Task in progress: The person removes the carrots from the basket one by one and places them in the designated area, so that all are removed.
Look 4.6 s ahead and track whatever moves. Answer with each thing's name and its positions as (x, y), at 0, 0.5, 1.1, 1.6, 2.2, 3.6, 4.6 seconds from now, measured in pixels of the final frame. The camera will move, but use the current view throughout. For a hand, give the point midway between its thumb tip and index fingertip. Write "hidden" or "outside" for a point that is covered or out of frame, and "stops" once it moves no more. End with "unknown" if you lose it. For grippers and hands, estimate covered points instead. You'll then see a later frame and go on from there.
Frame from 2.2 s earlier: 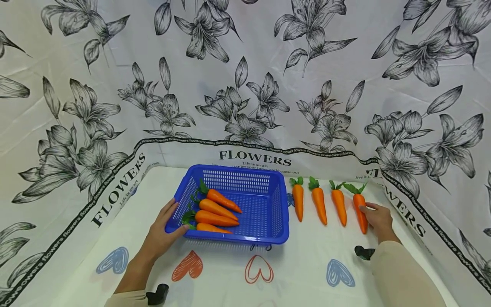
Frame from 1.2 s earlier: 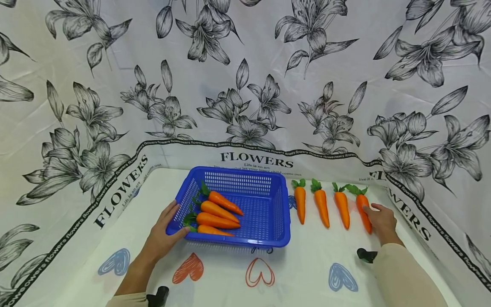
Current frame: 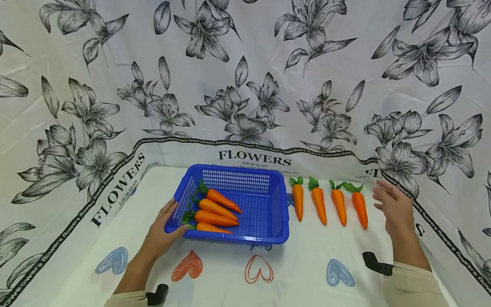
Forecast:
right hand: (373, 183) (369, 169) (342, 156) (316, 148) (280, 143) (227, 166) (214, 189)

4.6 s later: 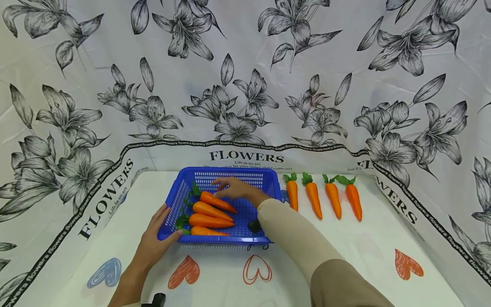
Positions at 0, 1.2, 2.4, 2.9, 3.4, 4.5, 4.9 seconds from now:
orange toy carrot: (216, 202) (216, 202) (218, 187) (220, 183) (224, 182) (248, 191) (267, 195)
right hand: (206, 191) (207, 202) (211, 185) (216, 178) (221, 176) (249, 185) (269, 189)

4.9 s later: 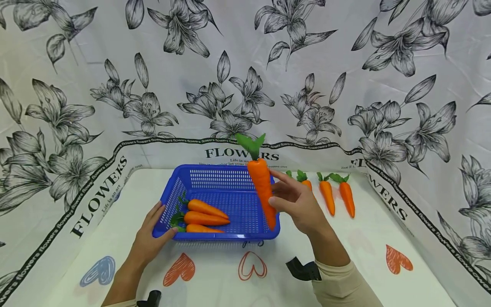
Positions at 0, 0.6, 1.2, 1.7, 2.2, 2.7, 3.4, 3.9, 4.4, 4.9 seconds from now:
orange toy carrot: (263, 191) (287, 196) (302, 202) (307, 209) (307, 223) (303, 234) (298, 244) (296, 249) stops
right hand: (265, 185) (291, 190) (305, 196) (311, 204) (308, 218) (303, 229) (297, 239) (294, 244) stops

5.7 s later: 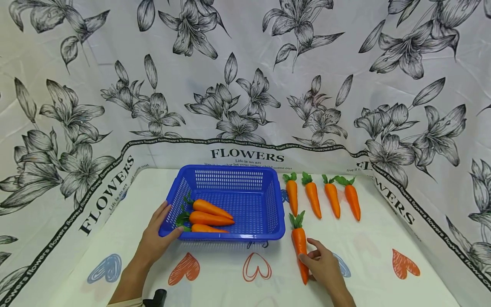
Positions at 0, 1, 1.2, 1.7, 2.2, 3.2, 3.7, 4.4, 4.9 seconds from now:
orange toy carrot: (301, 253) (292, 260) stops
right hand: (300, 250) (321, 234) (324, 228) (325, 213) (320, 197) (285, 166) (258, 154) (228, 157) (212, 169)

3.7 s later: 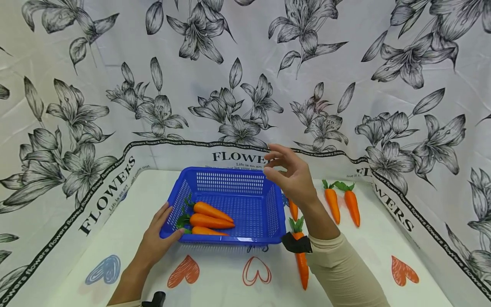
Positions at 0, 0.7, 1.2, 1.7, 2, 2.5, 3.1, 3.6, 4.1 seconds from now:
right hand: (263, 158) (231, 160) (215, 172) (203, 189) (199, 197) (198, 203) (200, 209) (202, 212) (205, 212)

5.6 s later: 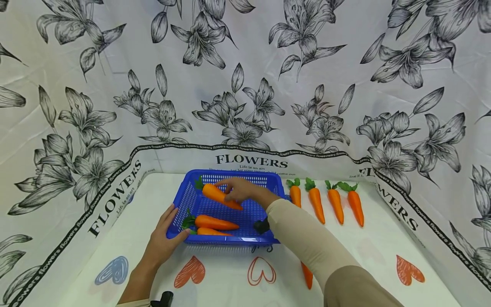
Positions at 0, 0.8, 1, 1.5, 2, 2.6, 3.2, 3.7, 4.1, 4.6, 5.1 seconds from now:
orange toy carrot: (220, 196) (221, 188) (222, 187) (224, 189) (229, 192) (235, 200) (248, 199) (260, 201) (271, 202) (285, 202) (297, 205)
right hand: (213, 195) (214, 186) (215, 185) (218, 186) (224, 188) (232, 194) (246, 193) (260, 195) (272, 195) (286, 196) (298, 198)

